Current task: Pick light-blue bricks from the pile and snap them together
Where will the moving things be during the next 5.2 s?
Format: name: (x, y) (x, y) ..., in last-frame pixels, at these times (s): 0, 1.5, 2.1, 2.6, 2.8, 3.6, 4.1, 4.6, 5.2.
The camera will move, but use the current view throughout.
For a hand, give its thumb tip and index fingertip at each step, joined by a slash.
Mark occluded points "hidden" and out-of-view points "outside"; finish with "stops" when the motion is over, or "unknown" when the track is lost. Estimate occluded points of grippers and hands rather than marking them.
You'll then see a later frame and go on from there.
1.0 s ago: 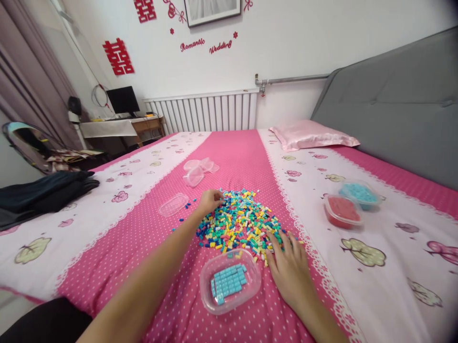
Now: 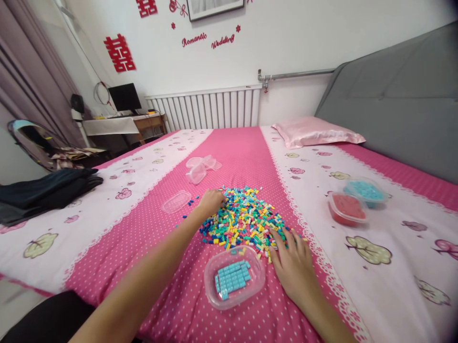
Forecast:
clear plastic tub: (235, 276) (249, 293) (251, 297) (252, 299) (253, 300) (251, 298) (250, 296) (251, 295) (255, 288)
light-blue brick slab: (233, 278) (240, 284) (242, 286) (240, 291) (237, 291) (237, 289) (233, 284) (231, 281) (223, 267)
left hand: (230, 203)/(229, 196) (208, 302)/(216, 310) (209, 298)/(219, 309) (210, 296)/(220, 307) (211, 293)/(219, 308) (209, 293)/(219, 308) (208, 294)/(221, 308) (211, 296)/(222, 305) (223, 274)/(227, 283)
right hand: (273, 245)/(271, 230) (242, 282)/(231, 293) (241, 293)/(235, 301) (240, 297)/(233, 299) (238, 296)/(233, 297) (238, 303)/(245, 307) (235, 294)/(242, 301) (235, 286)/(242, 298) (238, 285)/(226, 289)

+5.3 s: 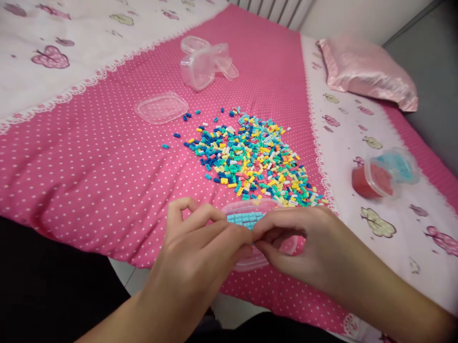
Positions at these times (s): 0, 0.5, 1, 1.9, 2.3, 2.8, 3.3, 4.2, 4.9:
light-blue brick slab: (246, 223) (239, 229) (237, 230) (243, 228) (242, 229) (241, 232) (240, 234) (235, 232) (233, 231)
left hand: (250, 235)/(250, 246) (249, 283)/(233, 250) (246, 253)/(234, 248) (232, 238)/(228, 248) (229, 240)/(226, 253) (232, 239)/(227, 254) (240, 242)/(230, 256) (236, 238)/(227, 253) (227, 236)/(224, 253)
right hand: (266, 243)/(252, 250) (259, 231)/(249, 241) (253, 230)/(250, 242) (269, 242)/(259, 255) (267, 245)/(258, 256) (266, 243)/(258, 255) (256, 233)/(259, 247) (251, 233)/(249, 247) (246, 243)/(248, 252)

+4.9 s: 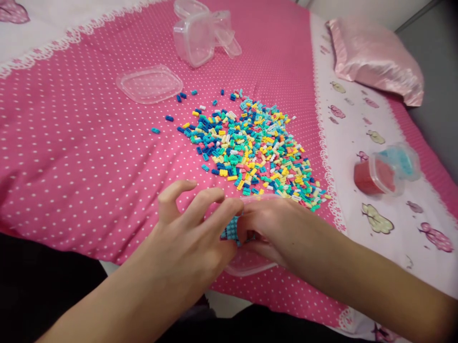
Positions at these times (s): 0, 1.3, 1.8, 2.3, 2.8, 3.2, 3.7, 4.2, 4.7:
light-blue brick slab: (232, 230) (243, 225) (247, 225) (246, 225) (244, 224) (244, 224) (244, 225) (245, 225) (242, 222)
left hand: (225, 235)/(221, 254) (232, 235)/(223, 250) (232, 235)/(224, 249) (233, 234)/(225, 249) (235, 235)/(226, 249) (238, 237)/(228, 250) (234, 236)/(225, 249) (236, 234)/(233, 247) (229, 244)/(246, 221)
right hand: (245, 242)/(248, 252) (267, 232)/(262, 236) (272, 224)/(272, 235) unknown

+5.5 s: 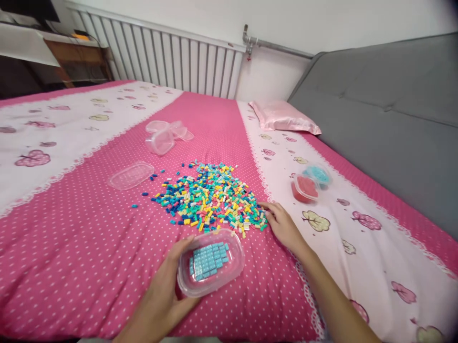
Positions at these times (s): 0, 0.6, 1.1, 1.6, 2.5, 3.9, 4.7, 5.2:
small light-blue brick: hidden hidden (219, 189) (222, 252) hidden hidden hidden hidden
left hand: (196, 279)/(190, 241) (196, 286)/(190, 244) (196, 289)/(193, 244) (213, 325)/(203, 261) (225, 320)/(213, 284) (213, 308)/(206, 275) (193, 283)/(197, 247) (190, 286)/(193, 248)
right hand: (266, 210)/(257, 205) (216, 191)/(219, 183) (211, 188)/(215, 180) (232, 246)/(219, 252) (238, 256)/(232, 266) (241, 254)/(237, 262) (225, 188)/(227, 180) (221, 178)/(223, 170)

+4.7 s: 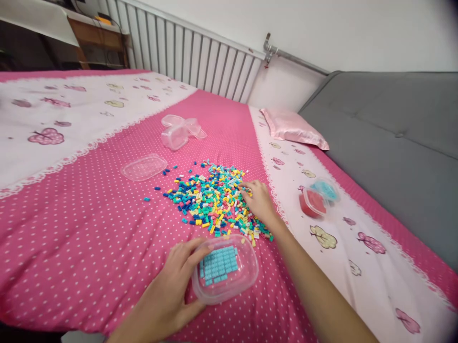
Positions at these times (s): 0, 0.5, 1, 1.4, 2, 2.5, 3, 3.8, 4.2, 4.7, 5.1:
small light-blue brick: hidden hidden (234, 174) (232, 188) (235, 271) (238, 284) hidden hidden hidden hidden hidden
left hand: (203, 285)/(212, 249) (201, 289)/(211, 250) (201, 291)/(213, 253) (207, 291)/(218, 252) (217, 295)/(221, 252) (221, 296)/(222, 257) (221, 297)/(222, 258) (220, 297)/(223, 257) (220, 297)/(223, 257) stops
right hand: (237, 191)/(240, 184) (233, 181)/(236, 173) (230, 174)/(233, 168) (235, 185)/(229, 187) (247, 271)/(234, 282) (246, 273)/(243, 282) (242, 268)/(240, 280) (239, 272)/(239, 279) (235, 269)/(233, 283) (224, 283)/(225, 296) (239, 266)/(238, 285)

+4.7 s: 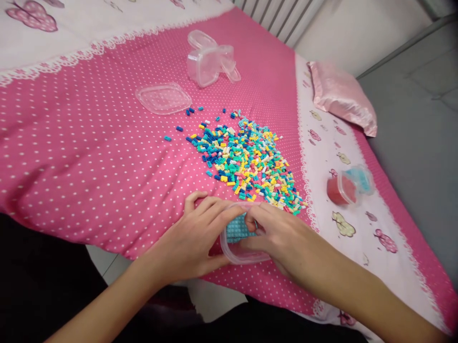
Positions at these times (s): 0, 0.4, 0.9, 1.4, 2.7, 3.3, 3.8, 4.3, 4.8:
left hand: (236, 250)/(250, 215) (233, 248)/(250, 216) (234, 249)/(250, 215) (236, 250)/(249, 217) (234, 250)/(249, 217) (234, 250)/(248, 217) (234, 251)/(248, 217) (238, 270)/(241, 211) (252, 139)/(251, 134)
right hand: (243, 240)/(241, 251) (262, 228)/(260, 245) (262, 230)/(267, 237) (248, 240)/(240, 251) (254, 235)/(253, 252) (253, 240)/(244, 254) (265, 236)/(253, 253) (309, 214)/(293, 201) (300, 206)/(291, 192)

